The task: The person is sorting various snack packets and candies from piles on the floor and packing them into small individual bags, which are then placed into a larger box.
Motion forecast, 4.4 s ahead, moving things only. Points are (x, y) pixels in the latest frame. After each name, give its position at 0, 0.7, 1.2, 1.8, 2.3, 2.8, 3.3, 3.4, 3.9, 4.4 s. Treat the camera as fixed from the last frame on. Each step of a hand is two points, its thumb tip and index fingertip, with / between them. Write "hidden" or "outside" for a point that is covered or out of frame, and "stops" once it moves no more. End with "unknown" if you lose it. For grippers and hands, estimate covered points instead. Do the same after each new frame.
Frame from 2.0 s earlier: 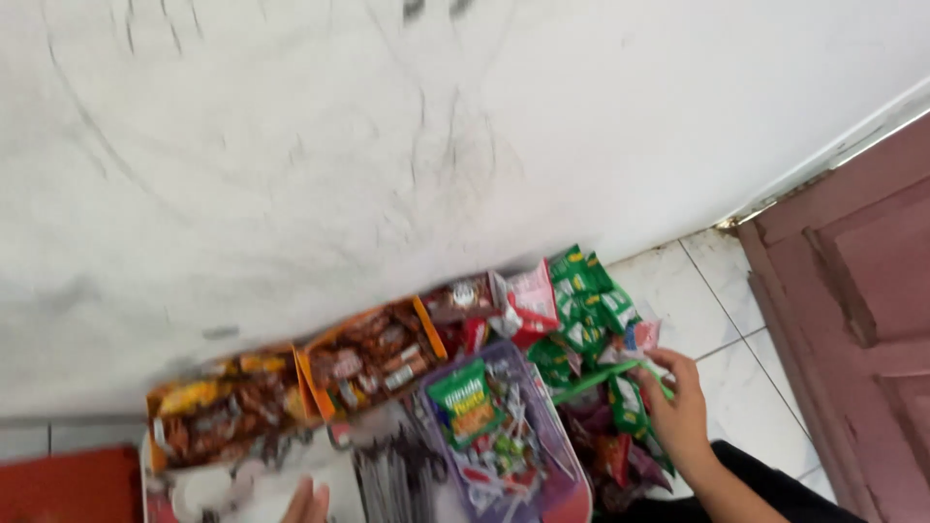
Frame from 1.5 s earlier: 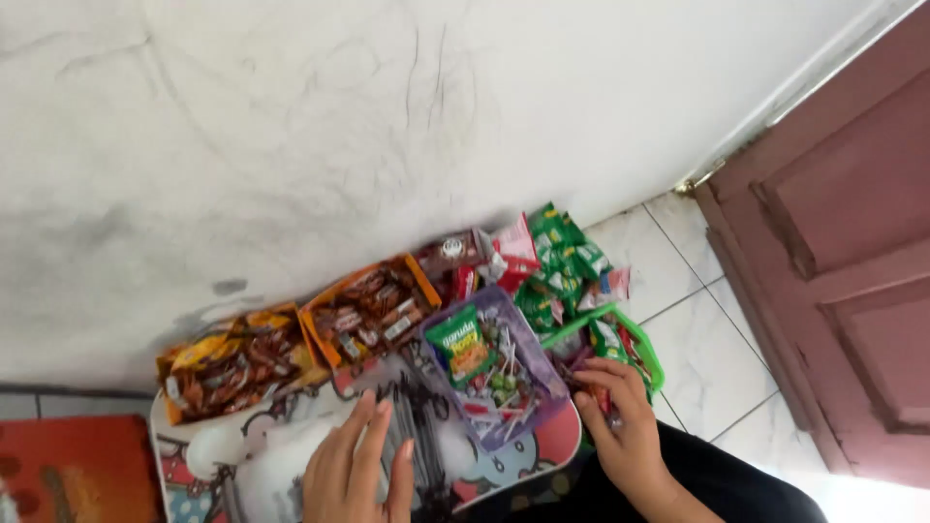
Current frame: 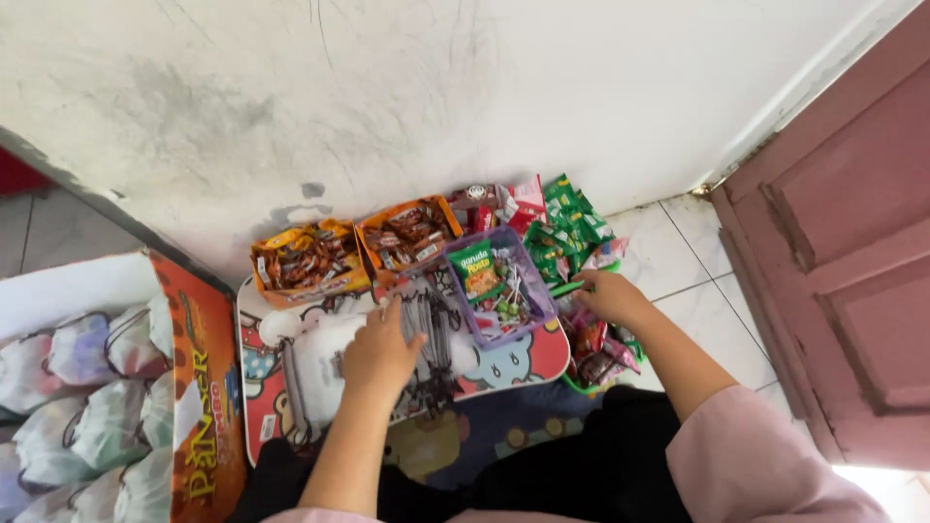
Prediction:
red snack packet: (525, 215) (525, 215) (518, 212) (465, 293) (515, 270) (480, 290) (476, 297) stops
left hand: (425, 340)/(398, 307) (413, 310)/(388, 279) (416, 317)/(393, 284) (462, 275)/(451, 267) (471, 305)/(443, 279) (404, 354)/(376, 331) (394, 320)/(361, 299) (392, 320)/(359, 299) (381, 323)/(348, 303) (362, 320)/(329, 300)
right hand: (574, 297)/(570, 285) (545, 241)/(544, 230) (525, 208)/(528, 212) (494, 307)/(492, 301) (517, 276)/(518, 255) (493, 286)/(494, 263) (525, 278)/(534, 267) (527, 281)/(532, 271) (540, 231)/(540, 225) (398, 242)/(395, 230)

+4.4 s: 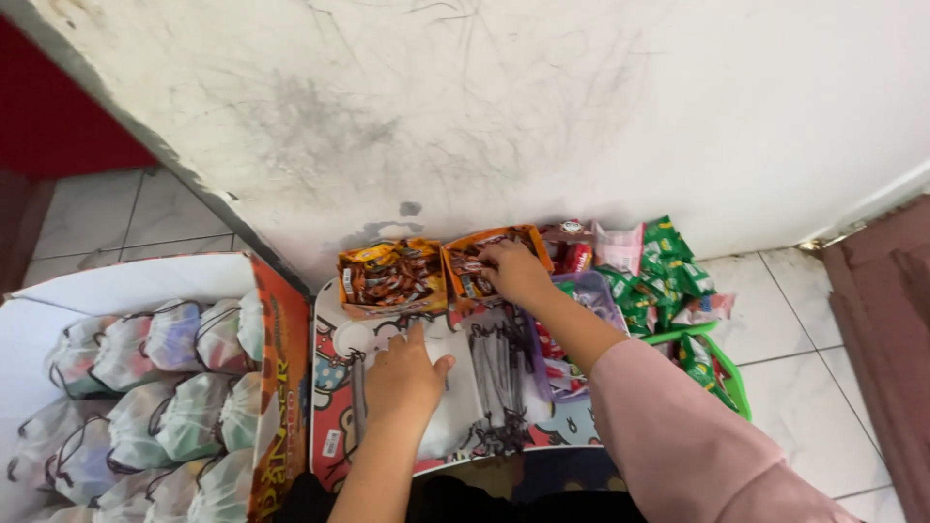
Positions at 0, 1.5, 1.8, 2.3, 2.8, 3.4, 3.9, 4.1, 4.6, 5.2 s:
translucent drawstring bag with bear print: (436, 400) (436, 400) (436, 400) (409, 424) (435, 424) (532, 405) (543, 439) (532, 447) (586, 437) (551, 392)
brown chocolate snack packet: (484, 267) (588, 355) (569, 361) hidden hidden hidden hidden hidden hidden hidden
left hand: (449, 358)/(416, 330) (514, 410)/(498, 378) (476, 397)/(451, 384) (473, 388)/(453, 387) (460, 361)/(458, 363) (427, 364)/(428, 358) (469, 370)/(422, 327) (457, 376)/(413, 327) (555, 362)/(537, 354) (499, 368)/(506, 361)
right hand: (485, 271)/(482, 259) (594, 370)/(589, 347) (580, 366)/(577, 349) (567, 358)/(568, 346) (561, 369)/(555, 347) (569, 347)/(571, 335) (591, 345)/(566, 330) (571, 358)/(564, 322) (541, 356)/(539, 352) (569, 331)/(560, 318)

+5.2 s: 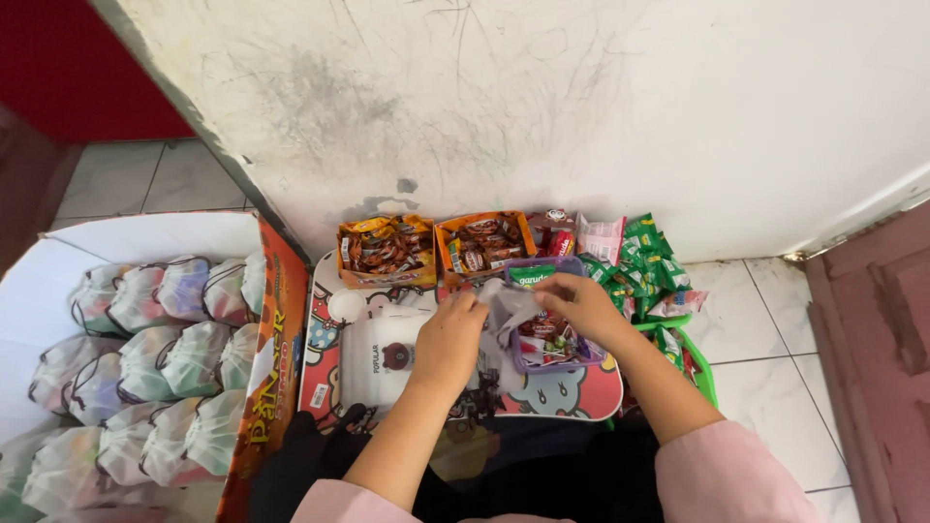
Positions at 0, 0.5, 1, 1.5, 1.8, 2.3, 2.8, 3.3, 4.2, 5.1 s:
green Garuda Rosta packet: (532, 276) (532, 276) (527, 294) (523, 293) (543, 297) (525, 296) (527, 293) (476, 282) (484, 280) (422, 256)
red snack packet: (542, 327) (542, 327) (542, 327) (542, 327) (542, 327) (542, 327) (542, 327) hidden hidden (552, 301)
translucent drawstring bag with bear print: (503, 320) (449, 286) (475, 322) (479, 321) (478, 319) (473, 282) (466, 283) (481, 288) (513, 309) (455, 263)
left hand: (474, 323)/(481, 318) (433, 298)/(441, 276) (462, 325)/(477, 304) (473, 329)/(482, 302) (472, 330)/(480, 300) (481, 312)/(481, 276) (504, 330)/(507, 277) (532, 358)/(554, 303) (482, 296)/(437, 262) (444, 284)/(395, 256)
right hand: (543, 300)/(536, 289) (541, 307)/(532, 296) (537, 296)/(533, 277) (532, 316)/(528, 278) (540, 316)/(548, 284) (539, 305)/(561, 276) (529, 306)/(525, 295) (512, 310)/(501, 299) (548, 286)/(543, 272) (559, 309)/(553, 296)

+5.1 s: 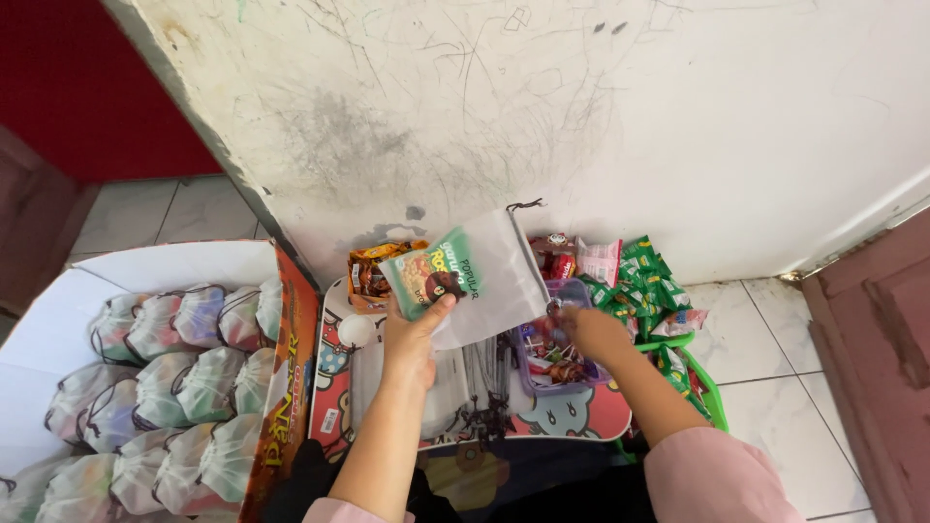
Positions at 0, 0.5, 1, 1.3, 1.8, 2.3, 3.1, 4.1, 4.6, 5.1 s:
green Garuda Rosta packet: (433, 276) (455, 276) (472, 286) (468, 290) (482, 292) (495, 296) (422, 265) (459, 274) (483, 287) (494, 298)
red snack packet: (558, 317) (584, 265) (538, 292) (536, 311) (516, 326) (515, 343) (457, 303) (483, 317) (502, 330) (510, 343)
translucent drawstring bag with bear print: (465, 282) (490, 285) (510, 295) (516, 306) (519, 320) (521, 322) (468, 276) (505, 291) (520, 314) (524, 322)
brown chocolate snack packet: hidden hidden hidden hidden hidden hidden (566, 368) (583, 269) (552, 313) hidden
left hand: (456, 301)/(407, 277) (480, 301)/(435, 274) (498, 315)/(454, 281) (495, 315)/(472, 287) (514, 364)/(492, 302) (528, 351)/(502, 302) (474, 300)/(447, 285) (499, 316)/(484, 300) (517, 351)/(504, 315) (527, 358)/(511, 316)
right hand: (565, 325)/(559, 314) (599, 266)/(611, 248) (557, 296)/(550, 281) (538, 306)/(548, 274) (536, 324)/(543, 308) (528, 350)/(529, 318) (555, 321)/(556, 304) (596, 278)/(602, 252) (551, 334)/(542, 321) (554, 311)/(535, 313)

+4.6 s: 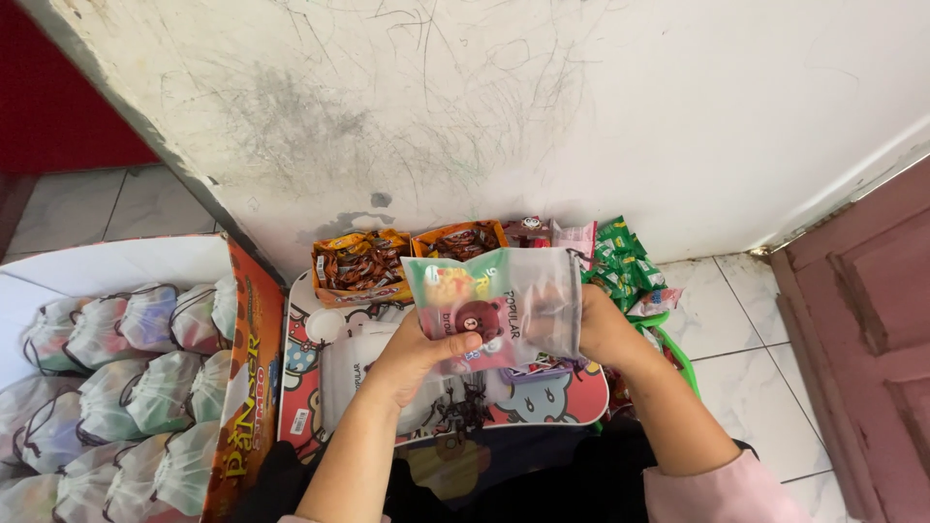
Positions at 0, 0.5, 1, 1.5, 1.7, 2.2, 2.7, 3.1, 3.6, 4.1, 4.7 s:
green Garuda Rosta packet: (453, 282) (466, 292) (429, 267) (465, 279) (462, 294) (426, 304) (432, 308) (443, 313) (465, 325) (487, 345) hidden
red snack packet: (474, 328) (483, 340) (465, 304) (521, 305) (518, 318) (483, 304) (490, 311) (502, 322) (513, 341) (521, 343) (531, 345)
translucent drawstring bag with bear print: (494, 308) (498, 317) (477, 269) (520, 268) (506, 282) (454, 274) (469, 282) (483, 285) (507, 299) (526, 332) (505, 319)
small purple candy packet: hidden hidden hidden hidden hidden hidden hidden (553, 306) (597, 235) (538, 323) (497, 323)
left hand: (491, 348)/(477, 310) (502, 354)/(485, 310) (480, 303)/(455, 275) (482, 304)/(460, 282) (482, 319)/(455, 279) (481, 322)/(449, 292) (484, 326)/(451, 293) (488, 339)/(454, 301) (505, 357)/(472, 307) (521, 380)/(504, 325) (469, 298)/(464, 292)
right hand: (526, 328)/(517, 314) (529, 305)/(509, 308) (570, 263)/(577, 250) (500, 321)/(510, 291) (500, 342)/(507, 300) (531, 298)/(530, 291) (522, 347)/(526, 335) (556, 313)/(550, 311) (607, 242)/(618, 211) (545, 328)/(539, 327) (548, 297)/(549, 259)

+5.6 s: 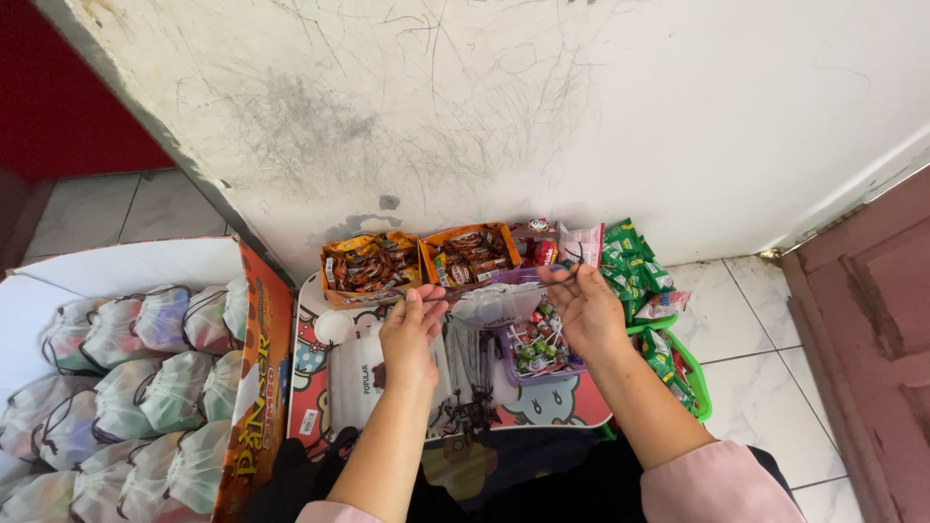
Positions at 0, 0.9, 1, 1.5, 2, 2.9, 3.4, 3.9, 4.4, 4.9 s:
green Garuda Rosta packet: hidden (496, 325) (499, 320) (504, 362) (498, 313) (496, 339) (527, 346) (526, 361) (519, 370) hidden
translucent drawstring bag with bear print: (496, 301) (510, 325) (515, 328) (506, 339) (510, 309) (503, 334) (528, 339) (535, 354) (529, 357) (509, 326)
left hand: (409, 291)/(429, 287) (532, 363)/(488, 288) (534, 357)/(493, 287) (480, 304)/(456, 317) (464, 299)/(465, 299) (451, 299)/(463, 302) (519, 332)/(508, 317) (524, 328)/(512, 333) (517, 330)/(509, 329) (523, 349)/(523, 341)
right hand: (587, 265)/(577, 269) (517, 304)/(515, 299) (526, 293)/(522, 291) (542, 340)/(505, 299) (529, 324)/(536, 274) (543, 312)/(542, 305) (551, 293)/(550, 297) (545, 288)/(539, 292) (529, 301)/(525, 303) (550, 287)/(538, 293)

